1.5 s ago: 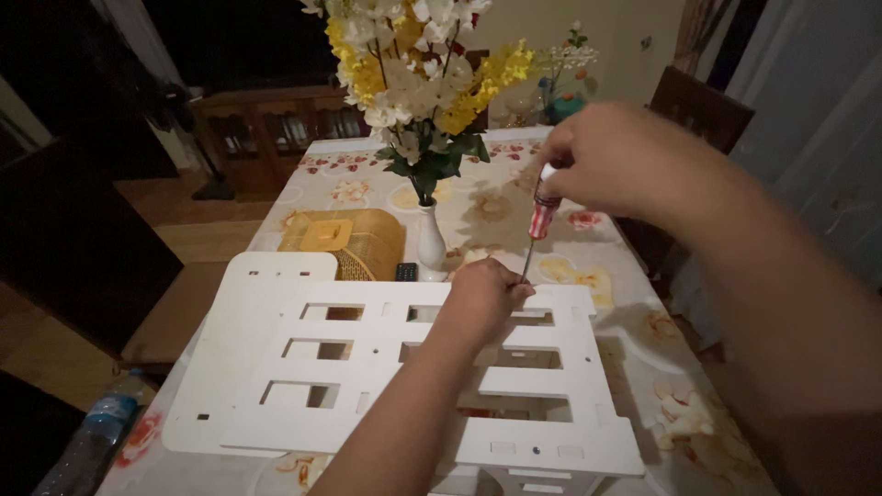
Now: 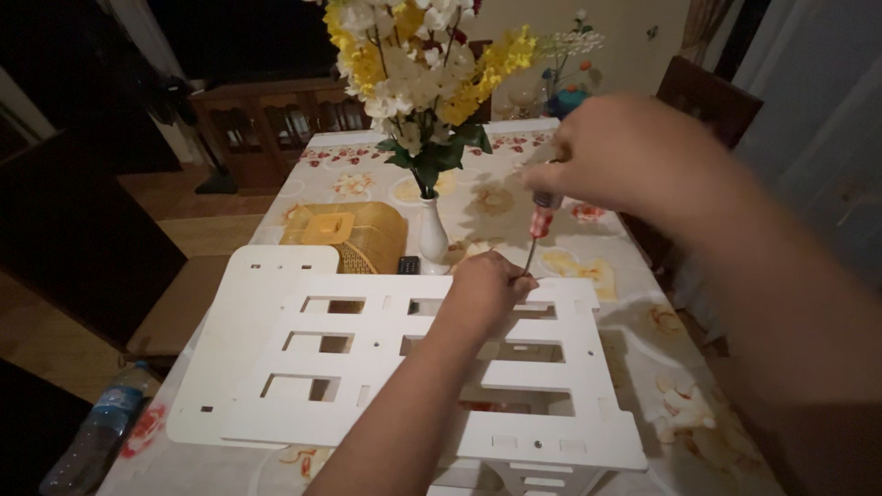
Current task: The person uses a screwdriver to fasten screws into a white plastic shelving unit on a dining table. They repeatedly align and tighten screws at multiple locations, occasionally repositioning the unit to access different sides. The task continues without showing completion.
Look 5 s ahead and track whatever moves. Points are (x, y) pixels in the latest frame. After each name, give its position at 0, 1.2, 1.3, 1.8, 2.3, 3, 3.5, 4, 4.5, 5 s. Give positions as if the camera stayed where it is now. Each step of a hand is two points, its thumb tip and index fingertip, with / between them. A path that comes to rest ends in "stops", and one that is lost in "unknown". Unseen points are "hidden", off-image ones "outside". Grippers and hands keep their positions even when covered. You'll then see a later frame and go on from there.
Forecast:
right hand: (533, 182)/(579, 178) (541, 195)/(526, 170) (547, 185)/(525, 163) (516, 198)/(525, 147) (509, 146)/(574, 193) (514, 148)/(583, 160) (542, 181)/(547, 171) (523, 211)/(514, 178) (518, 173)/(567, 189) (539, 178)/(534, 174)

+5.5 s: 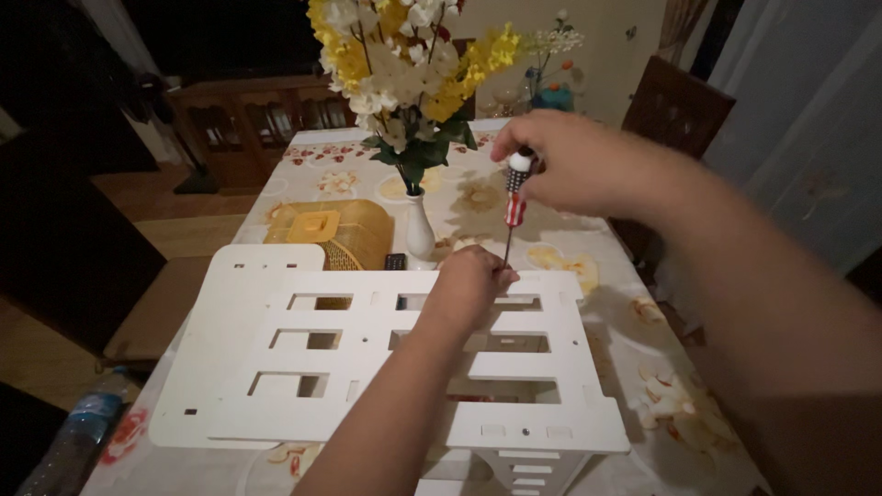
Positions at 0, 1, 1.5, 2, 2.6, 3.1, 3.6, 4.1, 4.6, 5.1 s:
screwdriver with stars-and-stripes handle: (515, 208) (521, 211) (532, 224) (520, 221) (510, 223) (510, 213) (518, 216) (526, 220) stops
right hand: (514, 194)/(485, 154) (521, 174)/(508, 156) (516, 213)/(513, 136) (503, 160)/(558, 182) (503, 200)/(520, 180) (514, 210)/(500, 170) (504, 161)/(561, 200) (538, 191)/(544, 163) (525, 214)/(515, 150) (512, 146)/(583, 174)

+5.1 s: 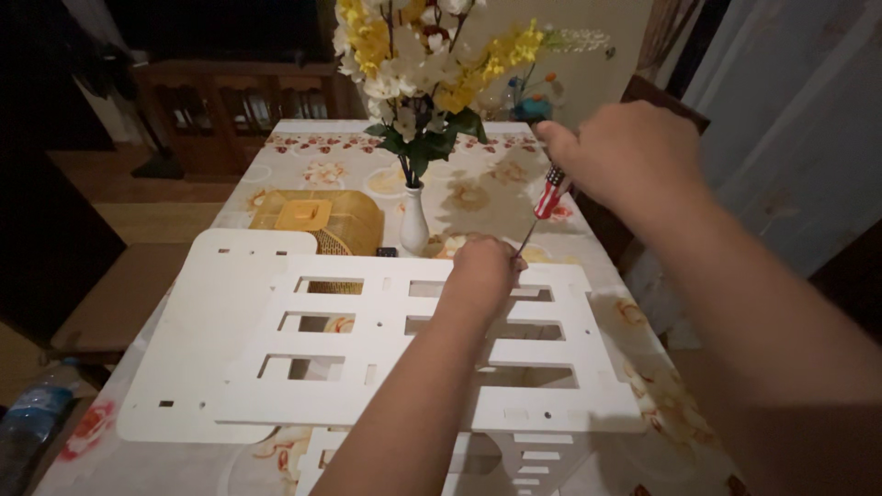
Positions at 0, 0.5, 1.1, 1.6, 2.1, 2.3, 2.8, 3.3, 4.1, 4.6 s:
right hand: (541, 129)/(602, 162) (571, 175)/(566, 147) (577, 181)/(551, 142) (556, 136)/(616, 161) (552, 154)/(561, 143) (519, 127)/(564, 149) (553, 161)/(557, 138) (550, 180)/(556, 132) (543, 177)/(523, 143) (520, 144)/(561, 156)

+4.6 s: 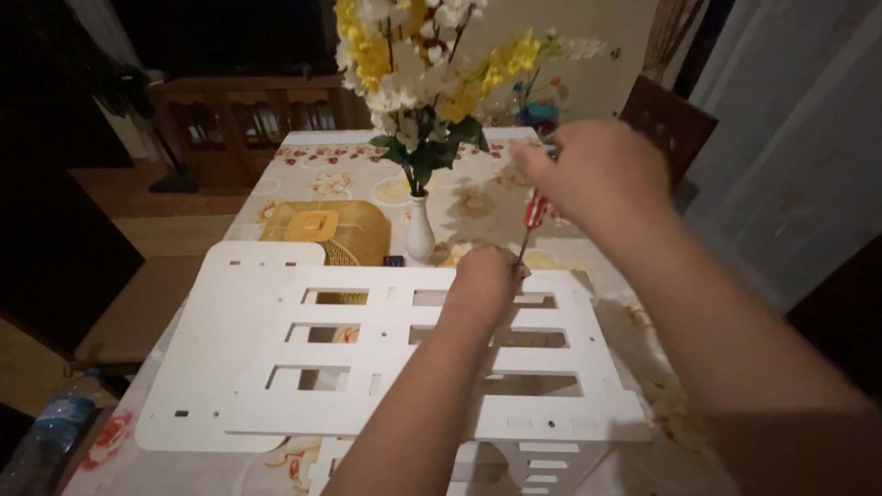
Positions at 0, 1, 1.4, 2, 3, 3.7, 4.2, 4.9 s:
right hand: (523, 159)/(564, 170) (537, 204)/(518, 163) (522, 179)/(547, 173) (547, 195)/(531, 172) (533, 186)/(552, 180) (566, 188)/(547, 172) (541, 202)/(545, 138) (543, 181)/(580, 171)

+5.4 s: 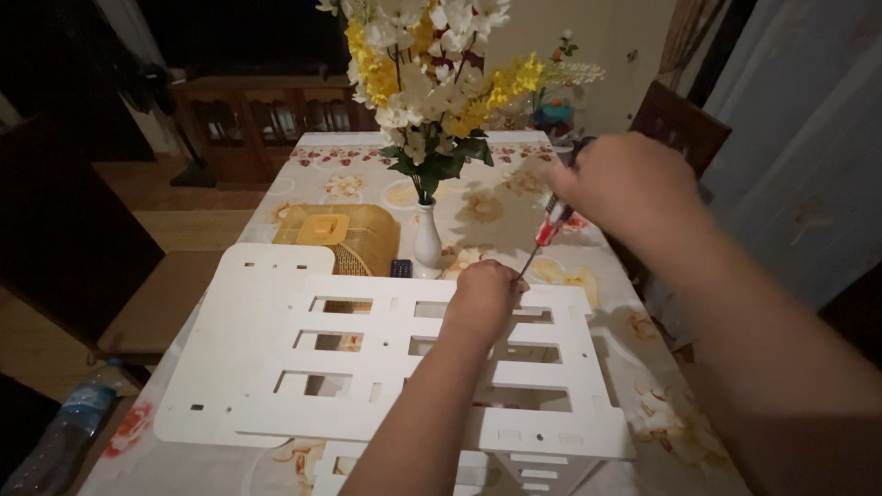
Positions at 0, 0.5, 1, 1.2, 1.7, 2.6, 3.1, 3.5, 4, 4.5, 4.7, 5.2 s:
screwdriver with stars-and-stripes handle: (549, 229) (550, 241) (548, 236) (553, 237) (536, 236) (536, 237) (536, 237) (530, 239) (529, 237) (543, 232) (538, 240) (537, 242)
right hand: (545, 176)/(599, 198) (580, 226)/(567, 198) (541, 183)/(608, 228) (539, 222)/(544, 173) (524, 187)/(573, 212) (520, 199)/(574, 231) (541, 203)/(535, 181) (505, 219)/(572, 228) (545, 215)/(518, 199) (580, 220)/(535, 167) (566, 236)/(525, 197) (522, 195)/(573, 215)

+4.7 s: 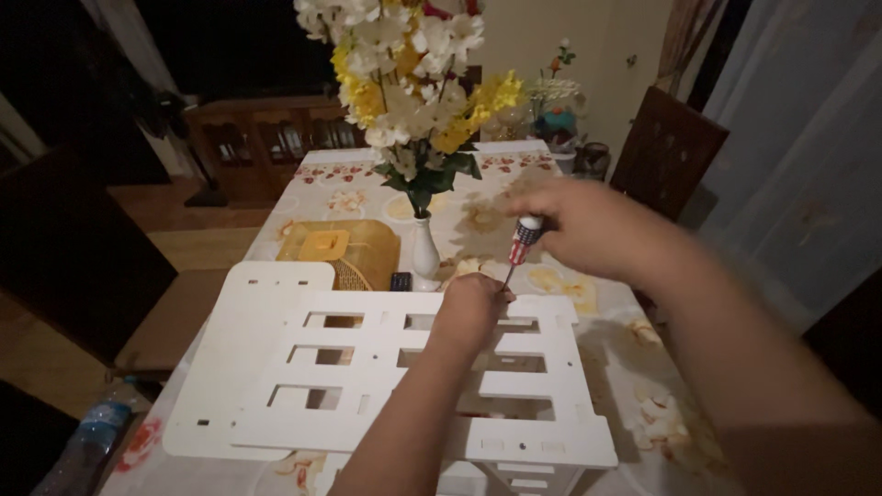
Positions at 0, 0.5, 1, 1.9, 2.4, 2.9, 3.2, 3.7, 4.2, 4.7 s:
right hand: (545, 245)/(503, 210) (499, 207)/(553, 224) (507, 227)/(511, 198) (512, 195)/(529, 196) (532, 227)/(511, 204) (509, 221)/(528, 167) (533, 230)/(518, 203) (501, 234)/(524, 193) (508, 188)/(537, 194) (540, 233)/(512, 210)

